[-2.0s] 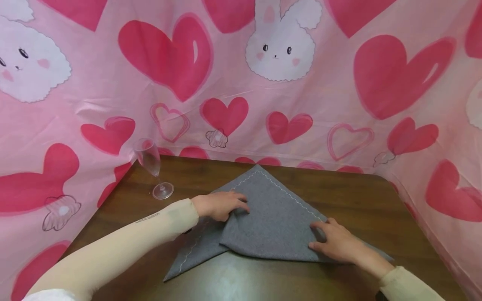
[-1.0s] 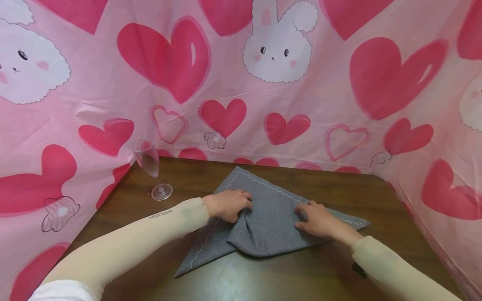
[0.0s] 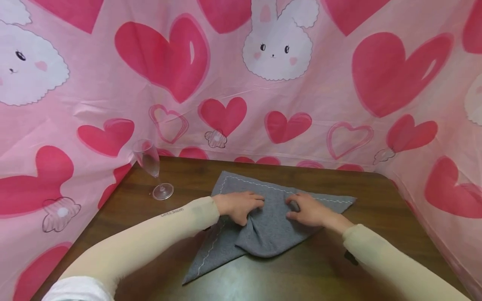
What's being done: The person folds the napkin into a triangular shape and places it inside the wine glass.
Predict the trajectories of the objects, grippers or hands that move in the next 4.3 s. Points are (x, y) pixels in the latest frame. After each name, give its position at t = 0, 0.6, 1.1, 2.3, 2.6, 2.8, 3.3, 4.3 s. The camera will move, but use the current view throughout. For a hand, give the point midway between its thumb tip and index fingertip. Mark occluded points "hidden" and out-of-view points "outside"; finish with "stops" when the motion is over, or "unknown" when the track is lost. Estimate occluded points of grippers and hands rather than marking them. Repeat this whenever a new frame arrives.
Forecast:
gray cloth napkin: (261, 220) (264, 222) (266, 224) (270, 232) (265, 233) (261, 232) (254, 234) (242, 221)
left hand: (255, 215) (263, 218) (265, 221) (273, 233) (267, 236) (264, 234) (258, 225) (243, 199)
right hand: (288, 212) (305, 212) (292, 208) (272, 201) (277, 202) (281, 200) (290, 207) (301, 232)

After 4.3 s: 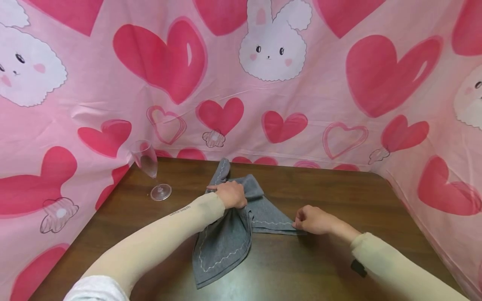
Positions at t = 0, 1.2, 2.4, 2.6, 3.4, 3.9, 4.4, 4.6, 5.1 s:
gray cloth napkin: (240, 220) (249, 223) (266, 221) (270, 223) stops
left hand: (240, 198) (223, 177) (205, 188) (202, 191) (203, 179) (199, 176) (186, 178) (185, 178) (191, 178)
right hand: (298, 230) (337, 214) (373, 209) (375, 209) (369, 204) (372, 205) (372, 205) (376, 204) (371, 204)

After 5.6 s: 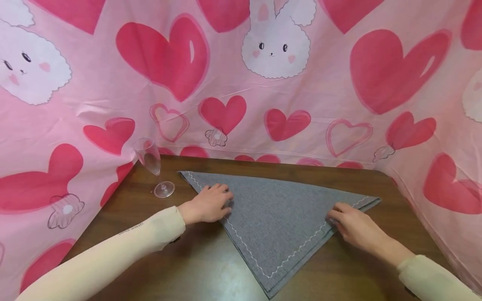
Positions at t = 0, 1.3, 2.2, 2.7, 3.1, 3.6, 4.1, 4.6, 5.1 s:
left hand: (231, 207) (265, 274) (266, 278) (268, 281) (265, 285) (260, 274) (212, 199) (202, 187) (195, 180)
right hand: (334, 223) (331, 236) (331, 236) (331, 236) (332, 236) (335, 237) stops

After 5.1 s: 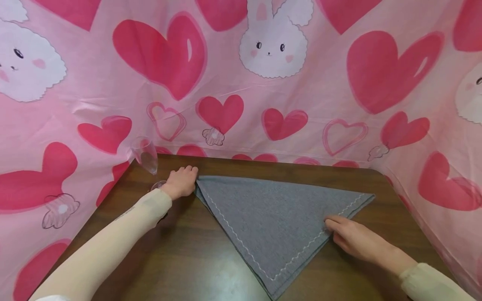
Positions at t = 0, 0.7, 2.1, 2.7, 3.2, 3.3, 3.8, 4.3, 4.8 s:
left hand: (192, 179) (204, 188) (228, 212) (227, 210) (225, 211) (225, 210) (237, 231) (264, 292) (271, 287)
right hand: (334, 234) (287, 273) (271, 291) (272, 300) (271, 300) (272, 300) (272, 300) (271, 296) (274, 284)

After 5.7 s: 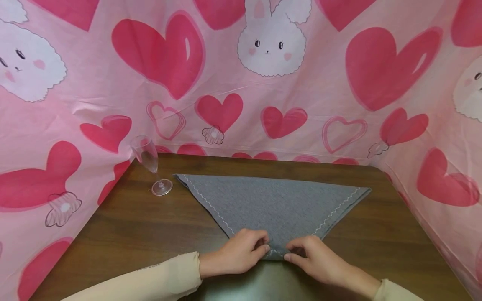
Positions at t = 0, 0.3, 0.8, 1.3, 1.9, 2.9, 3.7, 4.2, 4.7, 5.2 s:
left hand: (270, 254) (269, 250) (265, 241) (263, 247) (262, 249) (264, 252) (256, 260) stops
right hand: (284, 260) (284, 257) (284, 251) (285, 252) (286, 249) (287, 256) (294, 264) (293, 264) (279, 262) (287, 264)

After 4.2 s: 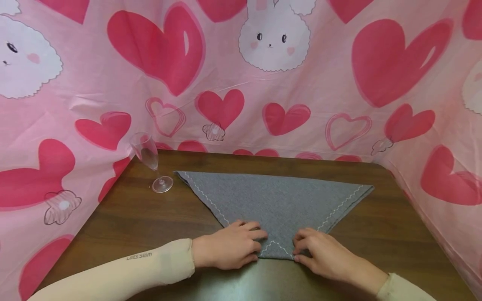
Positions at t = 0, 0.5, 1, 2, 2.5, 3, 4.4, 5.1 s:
left hand: (258, 261) (259, 258) (258, 260) (260, 255) (258, 248) (254, 239) (257, 238) (249, 244)
right hand: (295, 263) (281, 261) (288, 263) (290, 254) (291, 248) (290, 240) (289, 240) (298, 251)

